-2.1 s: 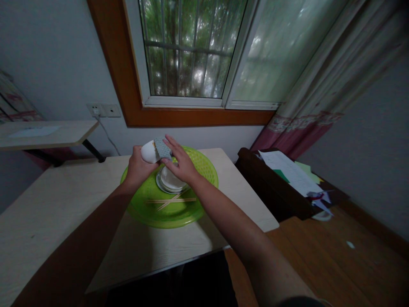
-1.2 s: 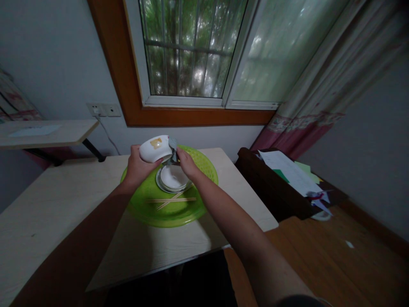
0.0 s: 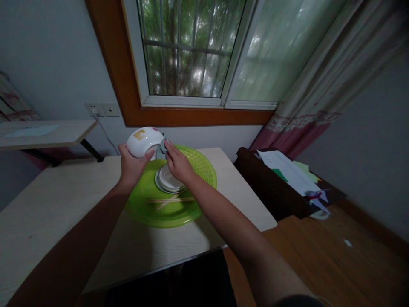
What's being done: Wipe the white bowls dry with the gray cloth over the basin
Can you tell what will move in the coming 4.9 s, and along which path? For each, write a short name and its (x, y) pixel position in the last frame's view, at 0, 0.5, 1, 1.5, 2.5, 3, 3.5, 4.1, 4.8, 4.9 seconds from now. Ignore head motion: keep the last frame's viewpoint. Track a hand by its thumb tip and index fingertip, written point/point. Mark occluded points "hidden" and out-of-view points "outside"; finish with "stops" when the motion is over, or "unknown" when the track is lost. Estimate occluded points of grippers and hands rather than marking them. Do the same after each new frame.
white bowl with pink flowers: (145, 142) (149, 151) (151, 147) (155, 147) (154, 149) (151, 154) (155, 149) (149, 156) (156, 152) (156, 153)
gray cloth: (163, 146) (158, 151) (169, 150) (170, 151) (173, 152) (160, 150) (173, 153) (155, 154) (168, 153) (166, 149)
left hand: (152, 153)/(132, 146) (160, 163)/(143, 150) (156, 158)/(138, 148) (159, 159)/(142, 145) (161, 160)/(142, 150) (161, 163)/(147, 152) (161, 160)/(143, 150) (158, 164)/(149, 155) stops
right hand: (167, 156)/(162, 139) (162, 157)/(159, 137) (171, 150)/(167, 139) (171, 149)/(171, 138) (172, 151)/(169, 140) (164, 158)/(155, 143) (173, 149)/(168, 145) (161, 162)/(149, 148) (170, 152)/(167, 138) (166, 156)/(162, 139)

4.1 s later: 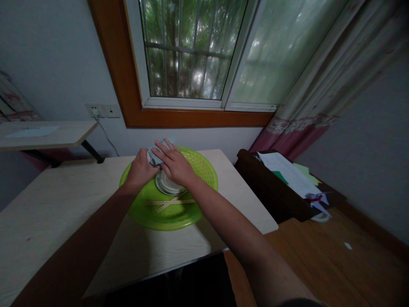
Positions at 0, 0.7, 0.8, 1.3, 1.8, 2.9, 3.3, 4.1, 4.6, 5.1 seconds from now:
white bowl with pink flowers: (150, 158) (157, 153) (157, 154) (152, 156) (158, 150) (157, 150) (155, 153) (155, 149) (157, 150) (156, 157)
gray cloth: (156, 155) (169, 155) (168, 151) (158, 159) (176, 156) (176, 156) (167, 154) (173, 157) (174, 157) (167, 156)
left hand: (159, 165)/(150, 157) (163, 164)/(148, 153) (162, 164)/(149, 154) (160, 164)/(151, 155) (163, 162)/(145, 151) (162, 162)/(142, 151) (163, 164)/(146, 153) (159, 160)/(141, 151) (159, 160)/(145, 148) (159, 167)/(151, 151)
right hand: (162, 164)/(150, 150) (171, 154)/(168, 139) (167, 158)/(164, 141) (163, 159)/(154, 147) (176, 149)/(170, 147) (176, 148)/(170, 148) (169, 154)/(163, 140) (172, 152)/(170, 140) (172, 153)/(172, 144) (164, 162)/(165, 145)

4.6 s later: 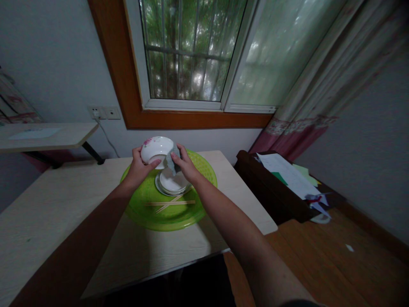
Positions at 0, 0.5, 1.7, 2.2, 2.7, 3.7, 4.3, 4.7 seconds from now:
white bowl with pink flowers: (157, 151) (155, 158) (151, 156) (155, 150) (149, 155) (159, 154) (147, 155) (150, 150)
gray cloth: (173, 159) (167, 157) (159, 150) (171, 155) (158, 150) (176, 154) (155, 148) (166, 146)
right hand: (171, 154)/(172, 145) (163, 164)/(165, 147) (171, 159)/(158, 146) (173, 159)/(168, 156) (172, 161)/(156, 150) (179, 157)/(171, 148) (174, 159)/(157, 155) (179, 156)/(166, 148)

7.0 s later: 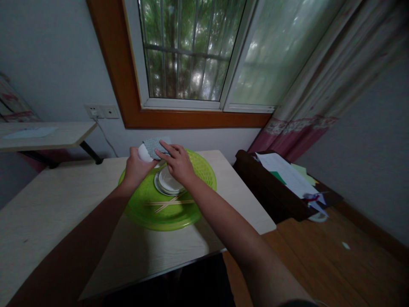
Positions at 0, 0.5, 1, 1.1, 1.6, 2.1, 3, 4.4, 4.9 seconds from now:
white bowl with pink flowers: (145, 153) (154, 152) (156, 153) (154, 153) (155, 153) stops
gray cloth: (154, 147) (170, 151) (172, 162) (169, 161) (170, 156) (169, 159) (167, 153) (171, 164) (171, 165)
right hand: (169, 161)/(155, 152) (173, 154)/(168, 147) (170, 152)/(169, 151) (168, 153)/(165, 153) (169, 153)/(169, 152) (168, 154)/(166, 152) (166, 157)/(166, 157) (170, 155)/(169, 155) (170, 154)/(170, 156)

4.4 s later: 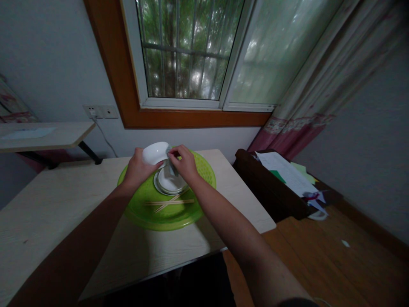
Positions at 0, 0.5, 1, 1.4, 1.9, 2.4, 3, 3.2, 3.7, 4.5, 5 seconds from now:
white bowl with pink flowers: (156, 153) (157, 154) (157, 154) (158, 159) (158, 155) (161, 159) (161, 162) (159, 160) (161, 161) (166, 163) (161, 155)
gray cloth: (171, 164) (171, 165) (172, 164) (170, 163) (174, 158) (173, 159) (172, 160) (169, 161) (170, 160) (177, 156) (177, 156)
left hand: (162, 163)/(147, 153) (162, 164)/(147, 153) (162, 164)/(147, 153) (163, 168)/(152, 156) (162, 166)/(146, 154) (165, 170)/(155, 152) (166, 172)/(159, 156) (164, 172)/(157, 155) (165, 172)/(157, 156) (167, 174)/(160, 158) (163, 167)/(147, 153)
right hand: (170, 154)/(169, 155) (170, 154)/(169, 155) (172, 153)/(172, 153) (169, 152)/(168, 152) (179, 146)/(173, 153) (177, 146)/(178, 156) (174, 148)/(178, 159) (167, 154)/(171, 155) (166, 155)/(172, 157) (176, 145)/(181, 158) (179, 146)/(174, 146)

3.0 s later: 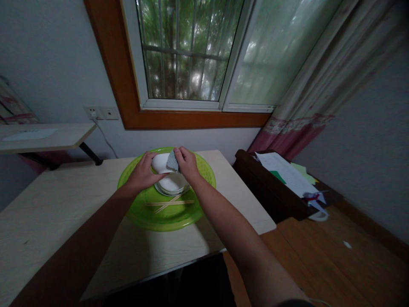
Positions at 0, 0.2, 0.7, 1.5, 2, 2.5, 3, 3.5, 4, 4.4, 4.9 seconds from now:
white bowl with pink flowers: (162, 163) (159, 161) (161, 162) (166, 164) (161, 156) (154, 158) (157, 152) (150, 152) (156, 152) (156, 155) (160, 155)
gray cloth: (173, 161) (170, 162) (170, 161) (177, 157) (177, 157) (161, 159) (174, 159) (162, 149) (173, 160) (166, 156) (177, 160)
left hand: (166, 173)/(159, 157) (164, 172)/(157, 156) (166, 173)/(157, 157) (167, 175)/(160, 159) (164, 168)/(148, 154) (162, 168)/(149, 155) (161, 163)/(143, 152) (158, 161)/(143, 153) (158, 160)/(142, 152) (162, 166)/(148, 154) (163, 165)/(146, 153)
right hand: (174, 149)/(178, 159) (168, 155)/(171, 156) (166, 156)/(172, 158) (177, 146)/(181, 159) (179, 147)/(175, 147) (162, 159)/(154, 151) (175, 148)/(170, 145) (164, 159)/(155, 149) (175, 151)/(170, 145) (170, 154)/(162, 145) (179, 148)/(173, 145)

